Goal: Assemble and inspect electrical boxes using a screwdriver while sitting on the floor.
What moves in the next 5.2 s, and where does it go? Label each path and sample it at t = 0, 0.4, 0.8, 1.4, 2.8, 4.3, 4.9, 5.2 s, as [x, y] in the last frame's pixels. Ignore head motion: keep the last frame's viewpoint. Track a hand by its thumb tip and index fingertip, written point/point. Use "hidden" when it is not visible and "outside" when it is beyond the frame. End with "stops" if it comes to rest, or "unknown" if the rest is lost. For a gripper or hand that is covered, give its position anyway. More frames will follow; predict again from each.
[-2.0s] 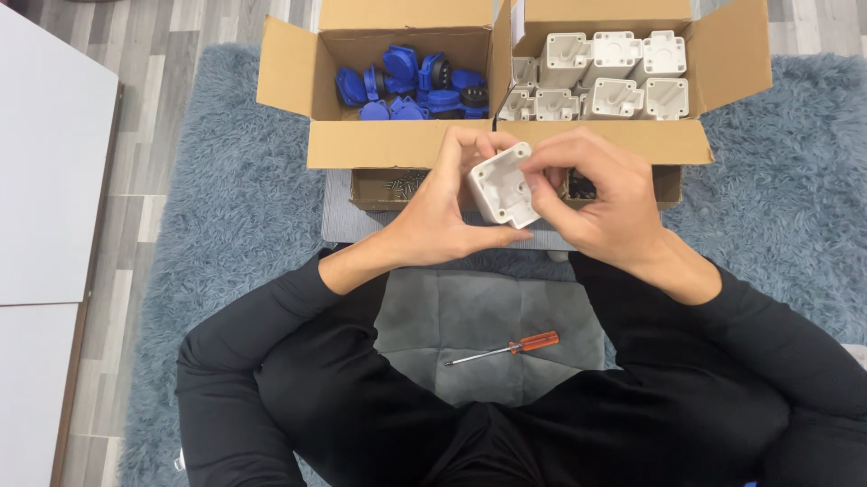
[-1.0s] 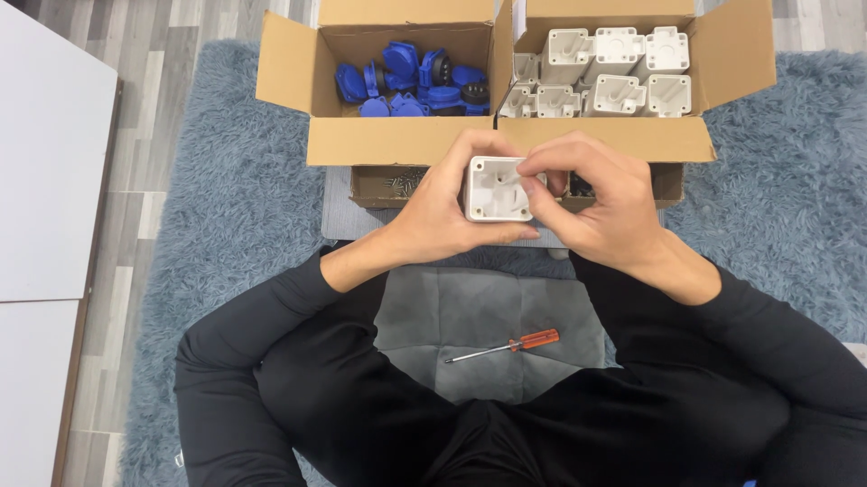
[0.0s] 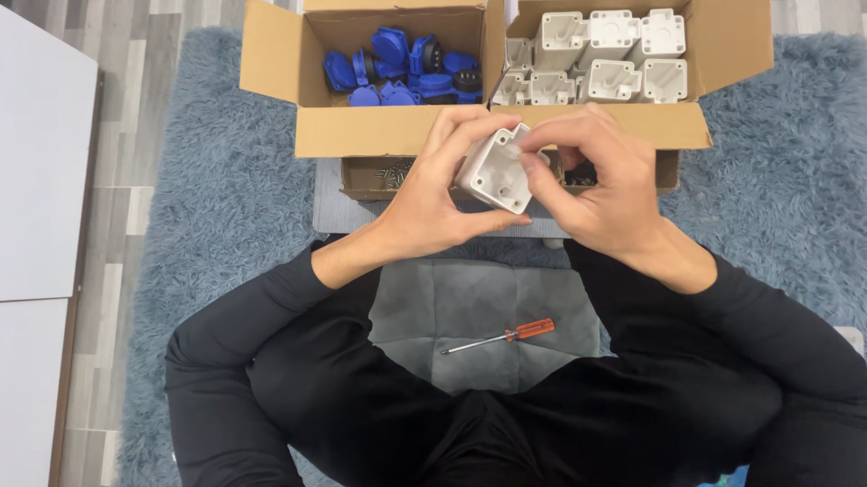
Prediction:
white plastic electrical box housing: [500, 169] [496, 169] [494, 170] [493, 169] [493, 170] [492, 167] [487, 161] [486, 158]
left hand: [527, 219]/[518, 113] [531, 220]/[524, 116] [528, 219]/[522, 117] [527, 216]/[523, 117] [527, 216]/[523, 118] [526, 213]/[524, 113] [524, 207]/[508, 99] [517, 203]/[501, 110]
right hand: [526, 150]/[524, 145] [507, 176]/[498, 184] [502, 178]/[495, 186] [503, 177]/[493, 184] [501, 177]/[493, 182] [500, 177]/[491, 182] [524, 155]/[513, 153] [533, 149]/[524, 147]

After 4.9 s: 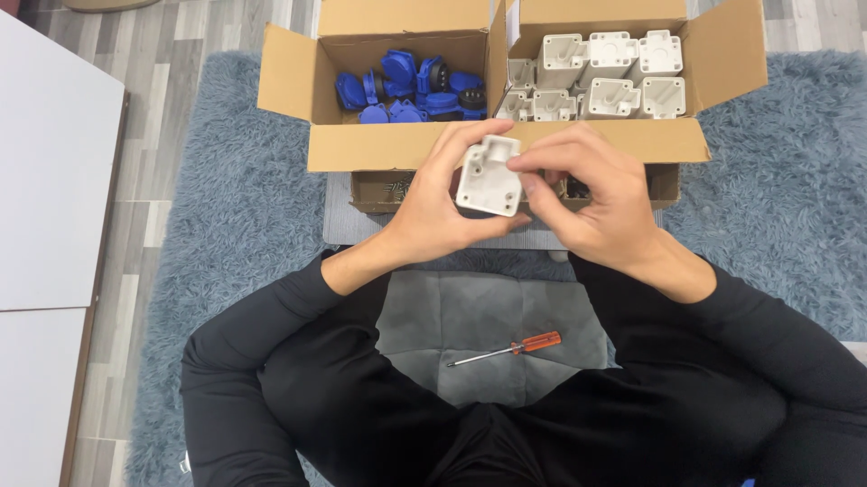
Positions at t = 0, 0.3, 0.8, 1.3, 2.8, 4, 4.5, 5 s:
left hand: [527, 219]/[510, 116] [520, 215]/[504, 126] [458, 147]/[493, 136] [492, 189]/[483, 125] [523, 219]/[517, 146] [515, 213]/[515, 147] stops
right hand: [527, 169]/[515, 166] [535, 163]/[525, 161] [535, 158]/[528, 156] [537, 157]/[531, 147] [533, 155]/[524, 153] stops

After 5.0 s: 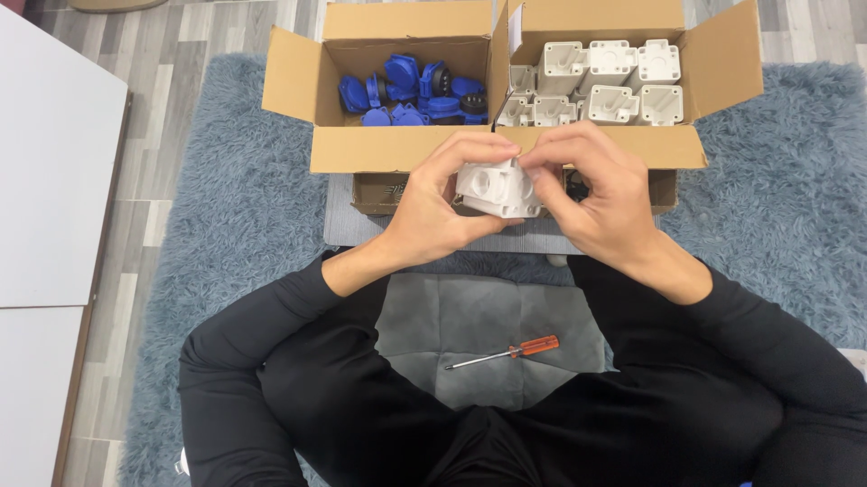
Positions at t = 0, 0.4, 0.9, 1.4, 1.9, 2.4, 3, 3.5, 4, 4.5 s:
white plastic electrical box housing: [496, 187] [496, 187] [495, 183] [490, 162] [460, 146] [459, 152] [491, 156] [503, 171] [516, 172] [518, 175]
left hand: [519, 216]/[517, 151] [520, 217]/[518, 149] [521, 216]/[514, 142] [518, 203]/[490, 121] [426, 108]/[479, 134] [448, 124]/[478, 122] [480, 165]/[486, 105] [506, 213]/[511, 150] [523, 217]/[527, 185] [499, 155]/[514, 128]
right hand: [535, 158]/[525, 159] [536, 156]/[525, 156] [535, 164]/[526, 166] [542, 171]/[531, 171] [514, 204]/[507, 205] [507, 233]/[501, 232] [509, 230]/[501, 227] [517, 239]/[511, 233] [532, 211]/[539, 131] [531, 200]/[528, 149]

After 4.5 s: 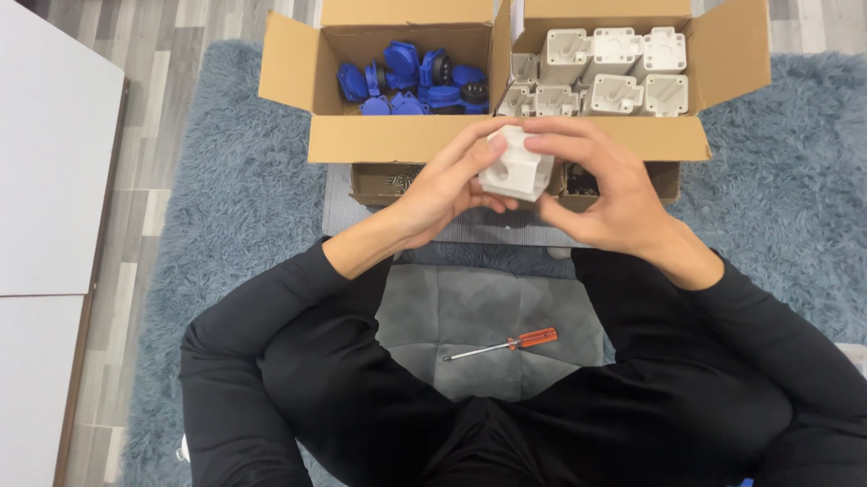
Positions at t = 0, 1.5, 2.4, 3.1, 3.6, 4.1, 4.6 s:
white plastic electrical box housing: [516, 164] [518, 154] [524, 150] [527, 155] [516, 160] [567, 75] hidden
left hand: [496, 143]/[513, 115] [498, 155]/[503, 103] [517, 190]/[509, 105] [507, 191]/[512, 126] [501, 173]/[508, 118] [514, 209]/[530, 173] [524, 245]/[548, 218]
right hand: [530, 190]/[526, 136] [520, 198]/[531, 115] [539, 181]/[550, 103] [549, 176]/[546, 122] [535, 203]/[526, 163] [563, 73]/[587, 52] [535, 77]/[594, 41]

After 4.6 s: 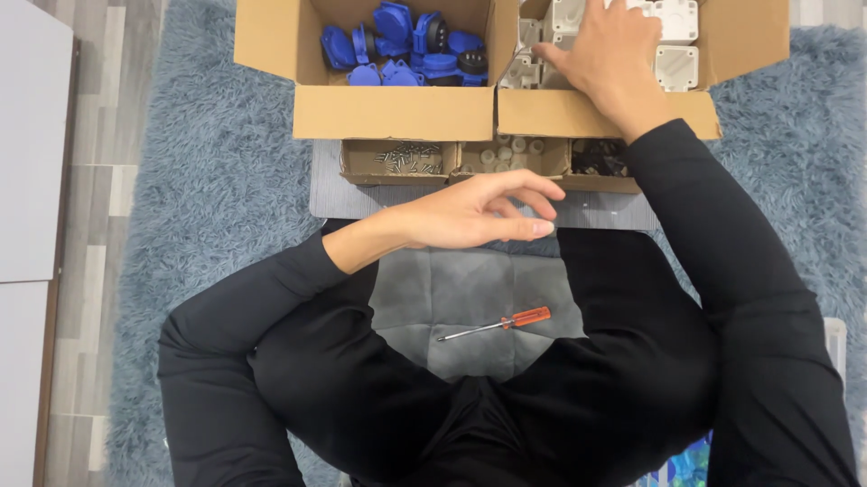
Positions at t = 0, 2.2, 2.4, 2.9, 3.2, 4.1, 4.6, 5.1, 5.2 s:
left hand: [540, 230]/[561, 199] [547, 263]/[567, 234] [554, 232]/[573, 205] [500, 115]/[517, 77] [499, 113]/[520, 90] [508, 114]/[517, 97] [501, 116]/[523, 92] [507, 119]/[514, 88] [501, 119]/[523, 93]

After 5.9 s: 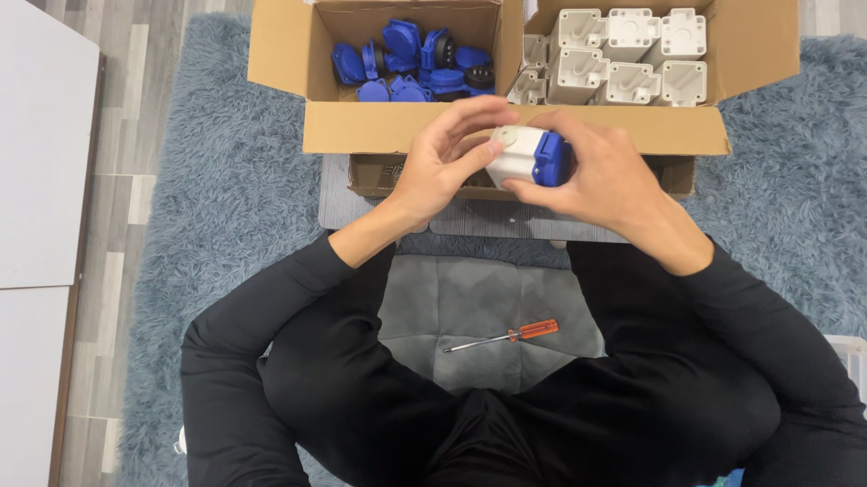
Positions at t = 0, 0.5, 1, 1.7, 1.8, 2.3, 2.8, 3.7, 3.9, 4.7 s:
white socket box with blue lid: [528, 157] [544, 153] [576, 136] [579, 136] [580, 136] [542, 164] [522, 167] [492, 144] [487, 137] [426, 108]
small round whitish plug cap: [507, 137] [489, 132] [500, 155] [498, 165] hidden hidden hidden hidden hidden hidden
orange-handled screwdriver: [513, 334] [513, 334] [513, 334] [513, 334] [513, 334] [513, 334] [513, 334] [574, 345] [754, 357] [659, 147]
left hand: [507, 145]/[507, 99] [494, 134]/[504, 112] [502, 162]/[501, 157] [499, 171]/[503, 167] [497, 173]/[501, 172] [538, 205]/[544, 120] [498, 155]/[515, 134] [501, 155]/[493, 106] [496, 146]/[487, 98] [453, 132]/[409, 77]
right hand: [517, 186]/[535, 131] [536, 180]/[557, 124] [556, 160]/[588, 110] [560, 158]/[594, 110] [560, 158]/[594, 110] [543, 195]/[546, 128] [733, 226]/[727, 227] [700, 383]/[696, 363] [755, 365]/[742, 348] [737, 163]/[750, 127]

